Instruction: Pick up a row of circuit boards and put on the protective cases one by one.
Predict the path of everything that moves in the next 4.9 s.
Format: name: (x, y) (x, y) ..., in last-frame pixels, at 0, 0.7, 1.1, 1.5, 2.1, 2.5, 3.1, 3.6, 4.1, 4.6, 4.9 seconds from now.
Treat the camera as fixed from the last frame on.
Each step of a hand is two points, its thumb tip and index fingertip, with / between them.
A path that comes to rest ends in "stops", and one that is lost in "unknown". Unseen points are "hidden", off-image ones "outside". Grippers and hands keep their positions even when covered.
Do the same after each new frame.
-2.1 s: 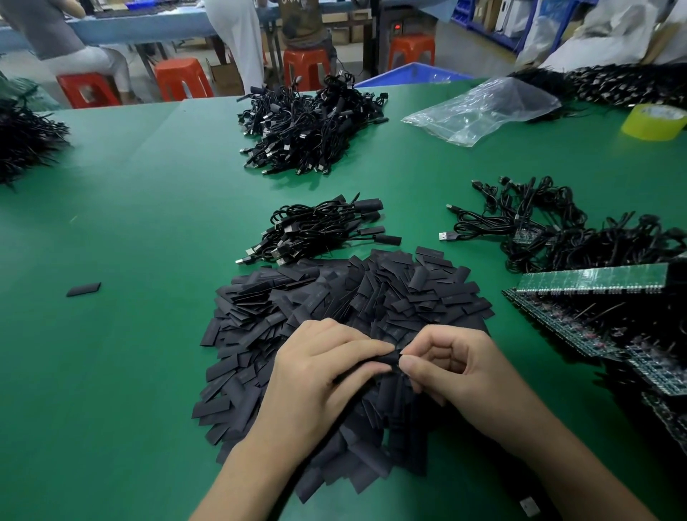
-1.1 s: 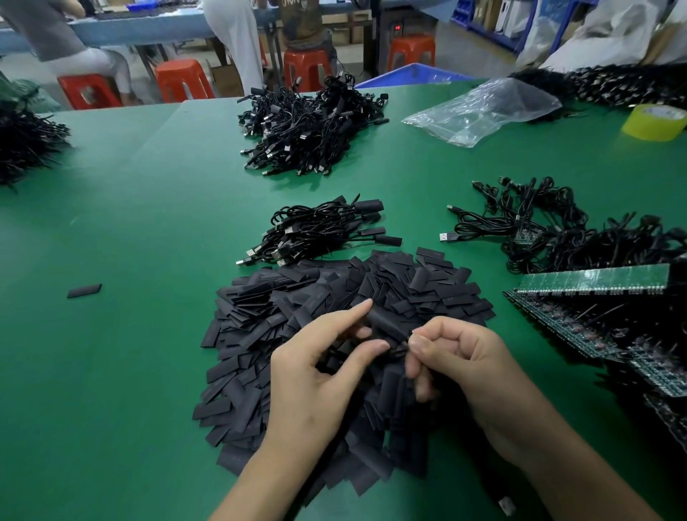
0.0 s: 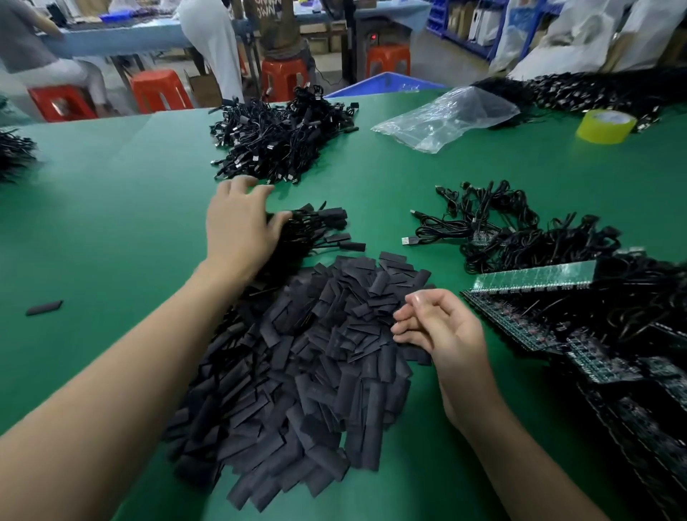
row of green circuit boards with cables: (535, 277) (546, 262) (545, 161) (488, 246) (364, 430) (341, 364) (334, 367) (325, 367) (328, 374) (351, 369) (344, 369)
left hand: (287, 212)/(266, 189) (504, 264)/(512, 252) (501, 184)/(499, 172) unknown

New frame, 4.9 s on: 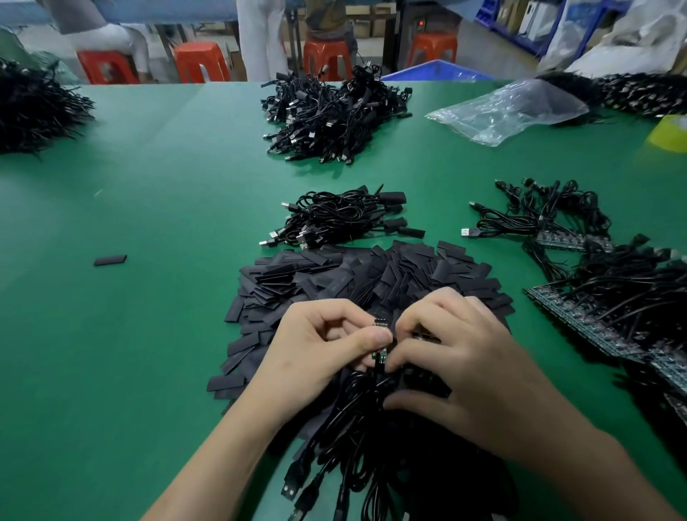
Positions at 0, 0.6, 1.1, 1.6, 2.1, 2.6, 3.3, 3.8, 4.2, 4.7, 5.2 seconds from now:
row of green circuit boards with cables: (424, 349) (424, 361) (418, 360) (411, 358) stops
small circuit board with black USB cable: (381, 344) (373, 353) (373, 314) (413, 276) (398, 306) (428, 298) (403, 318) (403, 337) (408, 338) (409, 337) (405, 330)
black protective sleeve: hidden hidden hidden hidden (370, 322) (391, 320) (372, 314) (381, 335) (388, 340) (387, 340) (382, 332)
left hand: (388, 338)/(387, 338) (390, 346)/(380, 347) (367, 313)/(372, 316) (362, 348)/(355, 315) (359, 319)/(369, 311) (378, 330)/(376, 306) (367, 324)/(367, 305) (374, 335)/(382, 315) (387, 341)/(390, 323) (389, 343)/(390, 321) (384, 338)/(381, 316)
right hand: (382, 398)/(394, 372) (443, 404)/(439, 408) (385, 330)/(372, 371) (416, 288)/(437, 322) (395, 319)/(410, 336) (411, 319)/(417, 310) (411, 323)/(430, 350) (405, 346)/(428, 365) (402, 347)/(417, 367) (402, 349)/(404, 349) (406, 338)/(405, 333)

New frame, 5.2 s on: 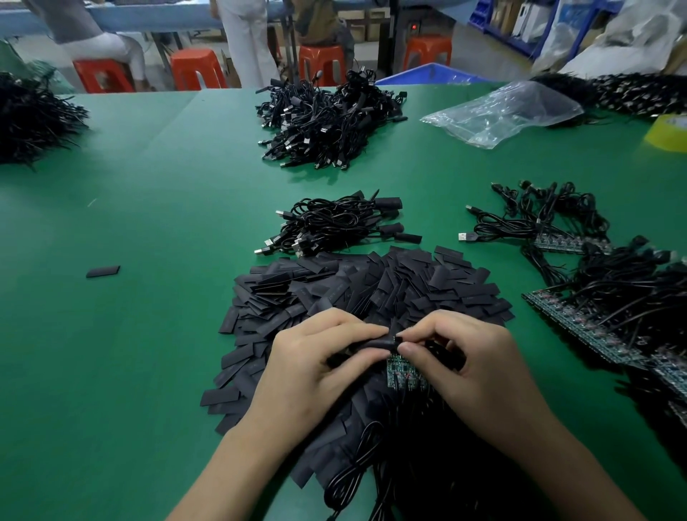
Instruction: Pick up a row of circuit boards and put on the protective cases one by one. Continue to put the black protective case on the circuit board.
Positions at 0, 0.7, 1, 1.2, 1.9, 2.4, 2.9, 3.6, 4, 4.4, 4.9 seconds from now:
row of green circuit boards with cables: (406, 374) (406, 374) (406, 374) (406, 374) (406, 374) (406, 374) (439, 372) (437, 363) (437, 369) (442, 376) (430, 377)
small circuit board with black USB cable: (401, 342) (412, 322) (413, 321) (414, 320) (494, 298) (338, 191) (340, 202) hidden hidden hidden hidden
black protective sleeve: (378, 344) (384, 319) (386, 319) (388, 317) (481, 215) (380, 166) (378, 192) stops
small circuit board with black USB cable: hidden hidden hidden hidden hidden hidden hidden hidden hidden (402, 359) (402, 335)
left hand: (380, 348)/(378, 326) (367, 329)/(359, 314) (363, 328)/(358, 311) (366, 328)/(361, 307) (491, 364)/(482, 348) (320, 199)/(311, 194) (390, 295)/(381, 295) (418, 364)/(411, 369) (413, 368)/(414, 377) (409, 361)/(406, 365) (391, 333)/(394, 330)
right hand: (403, 348)/(402, 343) (412, 332)/(411, 331) (411, 331)/(411, 329) (411, 328)/(410, 327) (498, 258)/(488, 256) (490, 272)/(483, 267) (406, 373)/(403, 356) (412, 363)/(417, 367) (414, 370)/(420, 371) (422, 357)/(418, 349) (400, 357)/(387, 368)

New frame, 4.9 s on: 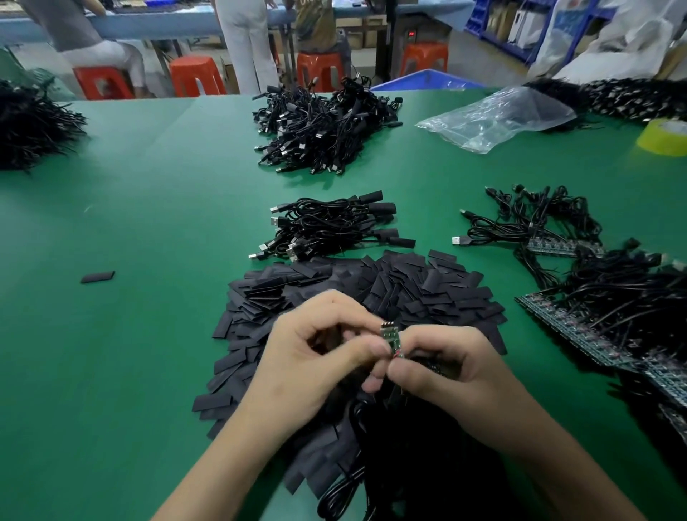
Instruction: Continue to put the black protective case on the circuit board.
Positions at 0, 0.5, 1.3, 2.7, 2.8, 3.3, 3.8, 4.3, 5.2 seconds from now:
small circuit board with black USB cable: (392, 338) (539, 236) (398, 323) (388, 344) (391, 347) (390, 340) (390, 339) (387, 331) (387, 331)
black protective sleeve: hidden hidden (379, 342) (367, 348) (370, 352) (371, 345) (372, 343) (366, 337) (367, 333)
left hand: (381, 337)/(383, 333) (339, 335)/(331, 303) (378, 338)/(380, 327) (374, 353)/(375, 326) (377, 358)/(380, 332) (374, 349)/(376, 328) (372, 344)/(373, 327) (372, 341)/(373, 321) (370, 339)/(369, 315)
right hand: (389, 360)/(377, 372) (547, 257)/(529, 281) (389, 335)/(392, 346) (390, 344)/(404, 375) (389, 344)/(403, 375) (393, 345)/(397, 346) (392, 345)/(394, 346) (390, 346)/(391, 340) (389, 341)/(388, 344)

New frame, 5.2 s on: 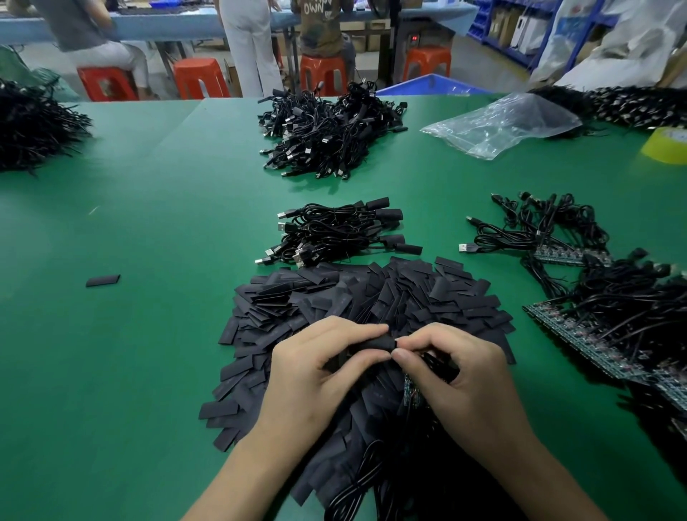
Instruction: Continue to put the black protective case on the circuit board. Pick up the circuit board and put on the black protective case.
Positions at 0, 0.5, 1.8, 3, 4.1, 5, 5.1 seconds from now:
row of green circuit boards with cables: (412, 392) (412, 392) (412, 392) (436, 392) hidden (419, 399) (419, 399)
small circuit board with black USB cable: (399, 343) (399, 344) (459, 317) (334, 218) hidden hidden hidden
black protective sleeve: (377, 343) (377, 326) (518, 243) (367, 194) stops
small circuit board with black USB cable: hidden hidden hidden hidden (390, 344) (405, 329) (405, 329)
left hand: (379, 349)/(379, 324) (376, 342)/(361, 308) (427, 340)/(423, 355) (429, 377)/(425, 383) (382, 340)/(386, 340) (367, 344)/(363, 346) (354, 335)/(354, 338)
right hand: (399, 351)/(398, 355) (396, 353)/(395, 352) (479, 299)/(460, 295) (417, 381)/(426, 380) (384, 372)/(378, 392) (410, 338)/(420, 365) (410, 342)/(425, 365)

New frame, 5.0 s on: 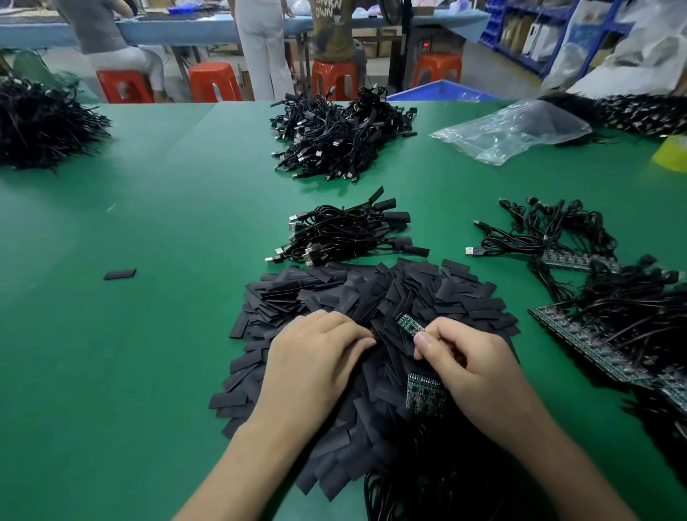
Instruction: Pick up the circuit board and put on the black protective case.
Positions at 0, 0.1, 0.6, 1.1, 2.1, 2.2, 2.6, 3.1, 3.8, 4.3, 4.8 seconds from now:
small circuit board with black USB cable: (411, 327) (410, 326) (408, 332) (406, 339) (407, 340) (406, 344) (406, 349) (401, 356) stops
black protective sleeve: hidden hidden (379, 344) (383, 352) (376, 339) (376, 341) (377, 349) (376, 354) stops
left hand: (373, 341)/(370, 343) (361, 331)/(361, 335) (360, 331)/(364, 339) (390, 357)/(384, 332) (374, 346)/(372, 330) (375, 348)/(371, 331) (376, 358)/(374, 336) (381, 357)/(382, 336) (384, 364)/(386, 343) (389, 356)/(388, 338) (385, 359)/(383, 340)
right hand: (415, 336)/(424, 362) (415, 339)/(430, 362) (401, 347)/(413, 358) (402, 348)/(404, 363) (419, 340)/(429, 374) (417, 341)/(430, 376) (417, 344)/(427, 377) (405, 355)/(422, 387) (417, 349)/(420, 378) (405, 351)/(402, 366) (406, 355)/(406, 363)

